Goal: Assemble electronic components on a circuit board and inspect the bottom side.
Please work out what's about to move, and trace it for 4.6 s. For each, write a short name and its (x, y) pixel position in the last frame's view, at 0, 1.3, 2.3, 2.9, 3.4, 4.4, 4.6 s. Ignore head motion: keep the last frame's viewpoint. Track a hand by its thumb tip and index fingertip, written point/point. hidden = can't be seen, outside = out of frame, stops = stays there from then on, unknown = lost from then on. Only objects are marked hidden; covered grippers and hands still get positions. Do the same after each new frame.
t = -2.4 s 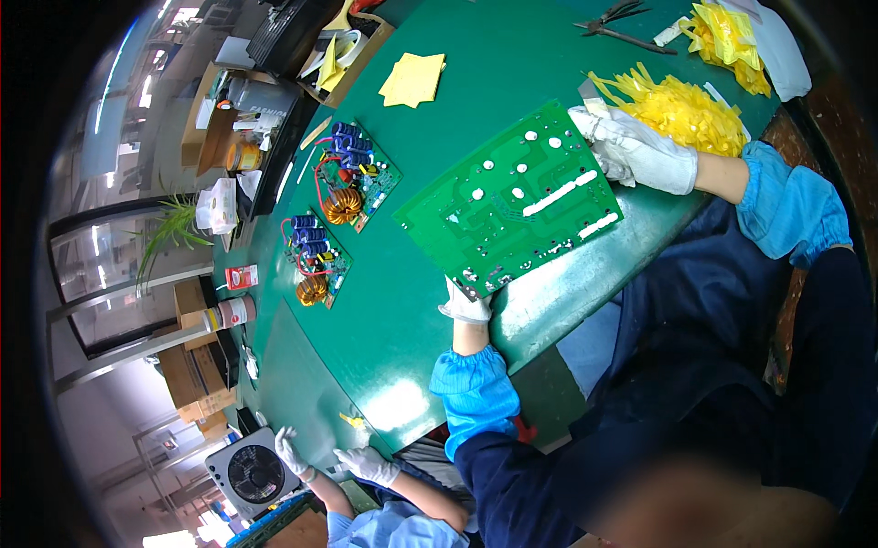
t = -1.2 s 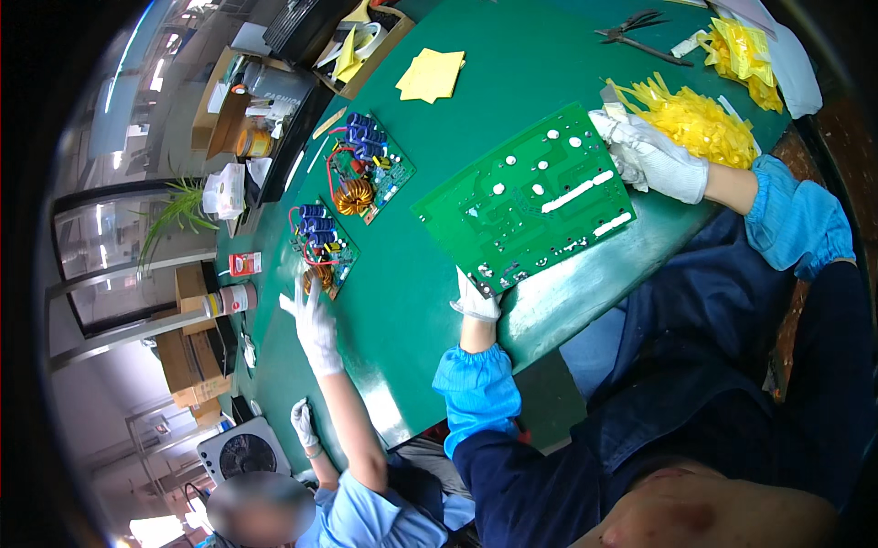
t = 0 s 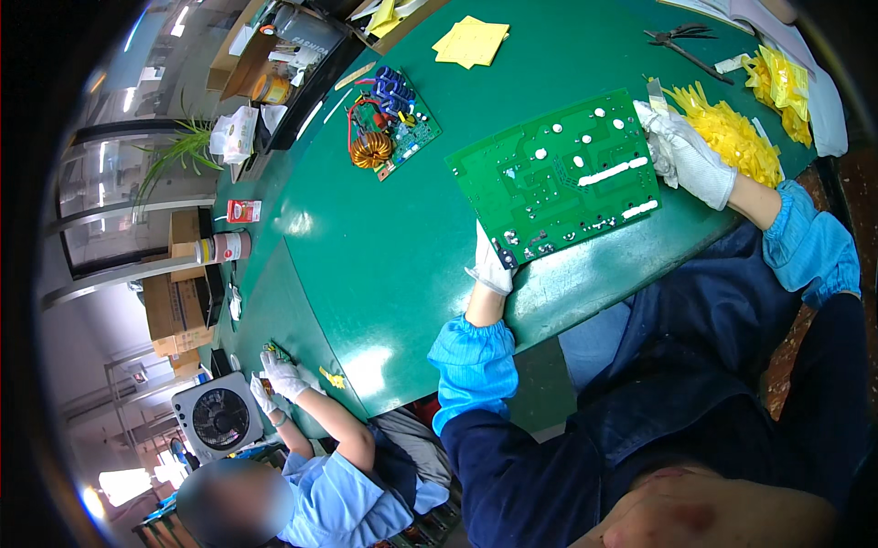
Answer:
green circuit board with capacitors and copper coil: (556, 179) (598, 226) (583, 231) (584, 232) (586, 234) stops
small metal blade tool: (657, 95) hidden (610, 125) (614, 115) (615, 124) stops
left hand: (486, 209)/(512, 195) (540, 218)/(536, 207) (523, 189)/(522, 183) (521, 184)/(509, 162) (522, 185)/(511, 163) (545, 218)/(539, 201) (543, 217)/(539, 201)
right hand: (644, 110)/(643, 136) (646, 166)/(650, 168) (614, 148)/(598, 133) (617, 143)/(608, 143) (611, 152)/(620, 159) (618, 147)/(615, 146) (625, 149)/(608, 140)

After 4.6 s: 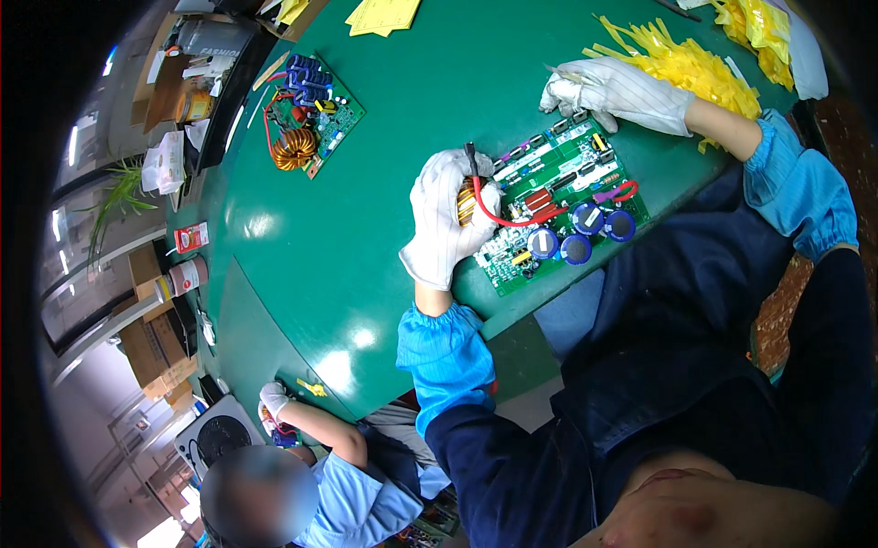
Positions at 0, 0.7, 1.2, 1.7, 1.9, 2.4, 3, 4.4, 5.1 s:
green circuit board with capacitors and copper coil: (551, 203) (557, 199) (571, 204) (555, 205) (552, 209) (553, 215) (550, 217) (535, 224) (530, 230)
small metal blade tool: (565, 75) (650, 195) (671, 226) hidden hidden hidden hidden hidden hidden
left hand: (491, 190)/(484, 172) (541, 242)/(517, 199) (626, 292)/(618, 275) (449, 224)/(422, 185) (453, 214)/(444, 174) (445, 232)/(444, 202) (439, 231)/(443, 207) (435, 232)/(442, 211) (436, 236)/(443, 217)
right hand: (580, 98)/(558, 89) (639, 199)/(620, 184) (647, 230)/(633, 216) (688, 155)/(663, 125) (676, 155)/(656, 125) (673, 157)/(653, 131) (664, 169)/(651, 141) (660, 173)/(645, 149) (657, 173)/(645, 147)

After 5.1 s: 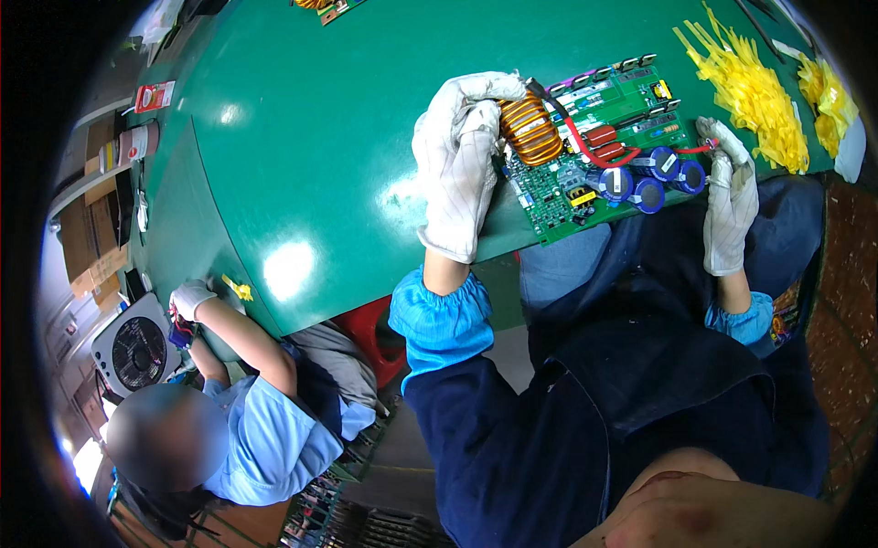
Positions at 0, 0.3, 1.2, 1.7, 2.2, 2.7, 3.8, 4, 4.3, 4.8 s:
green circuit board with capacitors and copper coil: (594, 148) (595, 146) (600, 148) (613, 153) (602, 143) (613, 158) (614, 158) (612, 152) (601, 142) (629, 171)
small metal blade tool: hidden hidden hidden hidden hidden hidden (746, 136) (743, 128) (727, 115) (770, 141)
left hand: (492, 107)/(506, 89) (487, 102)/(508, 89) (479, 90)/(504, 83) (506, 114)/(512, 94) (566, 151)/(512, 89) (612, 209)/(513, 170) (599, 217)/(440, 184) (615, 216)/(413, 188) (636, 207)/(395, 146) (603, 182)/(507, 93)
right hand: (724, 156)/(719, 129) (725, 154)/(720, 127) (740, 160)/(728, 128) (758, 180)/(742, 147) (747, 180)/(733, 148) (728, 141)/(703, 106) (729, 146)/(697, 107) (728, 142)/(699, 105) (719, 146)/(698, 121) (756, 158)/(727, 125)

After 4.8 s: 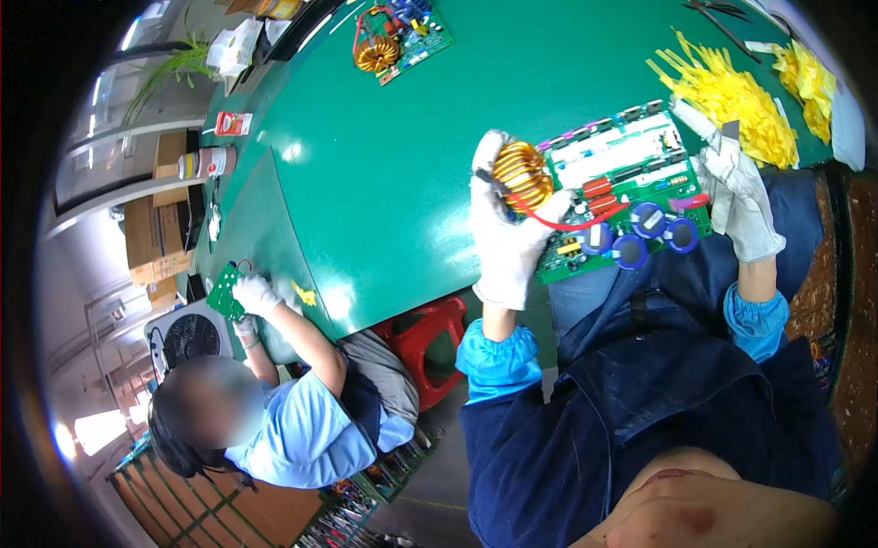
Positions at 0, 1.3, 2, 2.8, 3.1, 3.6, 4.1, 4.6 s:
green circuit board with capacitors and copper coil: (610, 192) (659, 197) (658, 206) (660, 214) (654, 216) (658, 222) (665, 222) (668, 222)
small metal blade tool: (730, 136) (782, 150) (772, 154) (783, 171) (778, 171) (784, 174) (788, 171) (790, 163)
left hand: (570, 196)/(499, 141) (555, 235)/(601, 243) (577, 253)/(595, 233) (579, 269)/(590, 248) (575, 265)/(582, 242) (541, 265)/(570, 253) (582, 261)/(605, 259) (591, 261)/(624, 265)
right hand: (716, 155)/(692, 135) (765, 168)/(748, 142) (745, 200)/(744, 158) (758, 207)/(747, 162) (752, 210)/(743, 167) (760, 189)/(746, 164) (763, 191)/(752, 164) (777, 181)/(760, 152)

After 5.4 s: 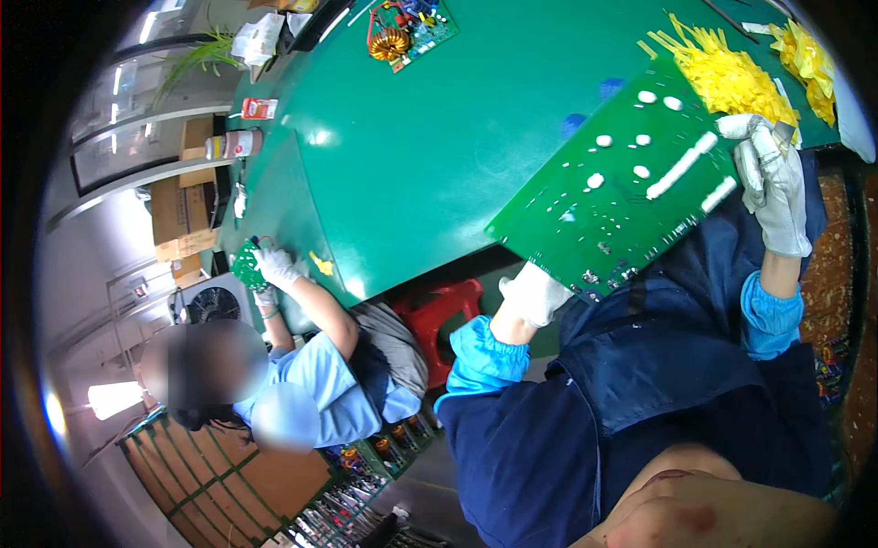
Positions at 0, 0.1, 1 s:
green circuit board with capacitors and copper coil: (617, 185) (574, 170) (445, 203)
small metal blade tool: (782, 137) (803, 149) (862, 254)
left hand: (543, 256)/(563, 236) (542, 282)/(546, 256) (463, 136)/(438, 103)
right hand: (760, 131)/(738, 129) (785, 139)/(760, 134) (861, 241)/(846, 220)

